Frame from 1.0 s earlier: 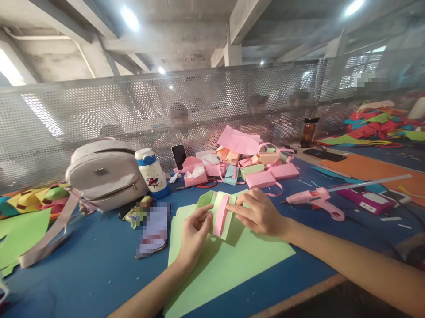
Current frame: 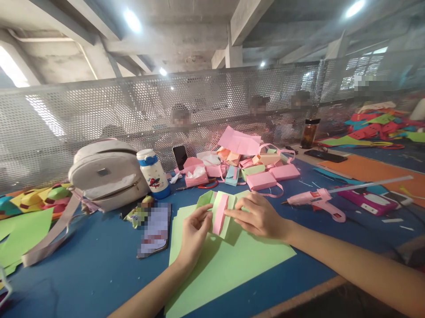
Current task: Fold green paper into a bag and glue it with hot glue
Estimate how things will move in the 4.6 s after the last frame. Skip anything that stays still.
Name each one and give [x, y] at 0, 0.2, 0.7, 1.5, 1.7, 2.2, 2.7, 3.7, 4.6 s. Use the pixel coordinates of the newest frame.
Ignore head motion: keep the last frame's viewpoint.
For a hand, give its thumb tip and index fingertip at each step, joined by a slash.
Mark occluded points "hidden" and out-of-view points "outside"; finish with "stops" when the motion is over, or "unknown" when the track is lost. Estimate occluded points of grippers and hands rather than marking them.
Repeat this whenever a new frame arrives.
right hand: [237, 217]/[224, 212] [235, 220]/[222, 214] [235, 219]/[222, 213] [238, 201]/[241, 203] [236, 197]/[239, 202] [240, 190]/[236, 200] [237, 198]/[245, 205] [231, 209]/[233, 214] [230, 214]/[229, 218]

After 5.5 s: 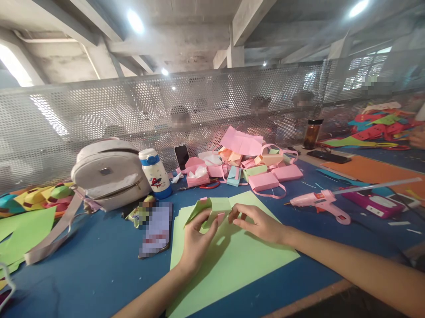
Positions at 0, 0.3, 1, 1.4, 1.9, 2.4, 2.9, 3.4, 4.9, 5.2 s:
small green paper bag with pink strap: [214, 210] [215, 211] [214, 213] [215, 216] [215, 217] [214, 217] [215, 217] [215, 218] [227, 200] [225, 202]
left hand: [220, 218]/[223, 216] [223, 219]/[225, 220] [222, 220]/[223, 222] [222, 224]/[230, 222] [224, 226]/[231, 223] [224, 225]/[231, 221] [224, 226]/[233, 222] [224, 226]/[234, 222] [217, 216]/[213, 200] [224, 222]/[220, 208]
right hand: [233, 221]/[232, 223] [233, 223]/[232, 226] [234, 222]/[235, 223] [228, 230]/[226, 211] [227, 224]/[226, 213] [228, 223]/[226, 214] [228, 223]/[225, 215] [228, 224]/[224, 216] [242, 191]/[241, 202] [240, 193]/[238, 210]

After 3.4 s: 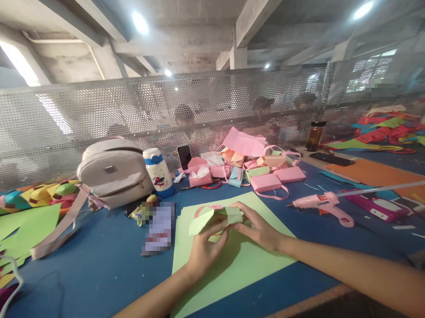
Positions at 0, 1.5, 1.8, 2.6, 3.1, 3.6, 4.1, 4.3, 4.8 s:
small green paper bag with pink strap: [218, 217] [230, 200] [229, 202] [222, 215] [225, 217] [225, 213] stops
left hand: [227, 226]/[237, 222] [220, 215]/[216, 200] [227, 221]/[223, 208] [233, 233]/[223, 215] [235, 232]/[228, 218] [225, 219]/[228, 215] [226, 220]/[228, 218] stops
right hand: [231, 223]/[227, 215] [245, 191]/[244, 202] [243, 193]/[241, 210] [238, 203]/[239, 226] [235, 206]/[236, 217] [239, 212]/[235, 213] [237, 219]/[230, 217] stops

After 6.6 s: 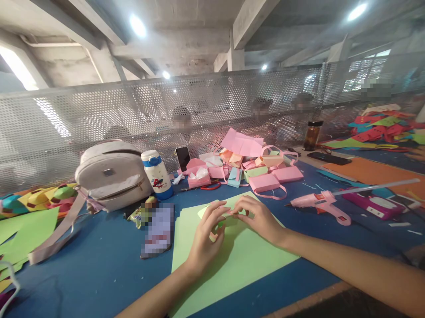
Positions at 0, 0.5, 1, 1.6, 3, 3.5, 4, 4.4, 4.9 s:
small green paper bag with pink strap: [223, 214] [222, 212] [221, 213] [225, 193] [241, 163] stops
left hand: [218, 227]/[232, 211] [219, 228]/[235, 212] [218, 228]/[235, 214] [220, 205]/[232, 202] [245, 186]/[260, 188] unknown
right hand: [233, 214]/[232, 216] [233, 213]/[234, 215] [233, 214]/[234, 215] [236, 224]/[234, 230] [235, 251]/[232, 257] unknown

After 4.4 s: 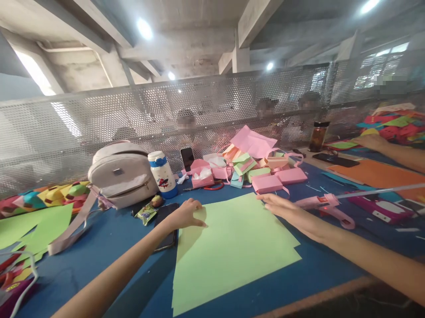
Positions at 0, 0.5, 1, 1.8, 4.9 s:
large light green paper sheet: [230, 245] [230, 245] [230, 245] [230, 245] [251, 278]
left hand: [205, 227]/[201, 210] [201, 214]/[197, 203] [173, 204]/[185, 185] [203, 228]/[200, 212] [188, 241]/[199, 219]
right hand: [265, 204]/[256, 197] [262, 213]/[253, 208] [264, 221]/[253, 213] [258, 218]/[246, 211] [274, 200]/[279, 207]

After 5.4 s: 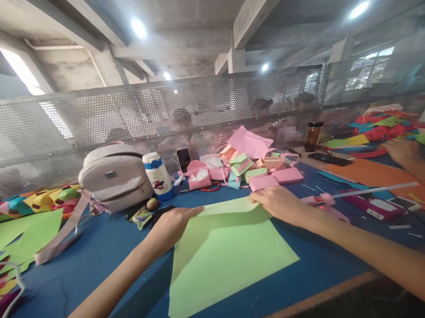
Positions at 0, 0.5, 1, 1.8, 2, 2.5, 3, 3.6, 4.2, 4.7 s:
large light green paper sheet: [227, 228] [228, 245] [228, 246] [232, 253] [231, 254] stops
left hand: [186, 217]/[203, 209] [207, 222]/[209, 210] [215, 233]/[213, 220] [209, 242]/[228, 232] [211, 242]/[226, 232] [207, 241]/[223, 233] unknown
right hand: [264, 200]/[253, 204] [245, 224]/[241, 210] [243, 236]/[229, 214] [243, 231]/[232, 214] [244, 230]/[232, 214] [245, 236]/[232, 214] [243, 243]/[228, 220] [248, 274]/[224, 253] [249, 274]/[225, 255] [249, 272]/[227, 257]

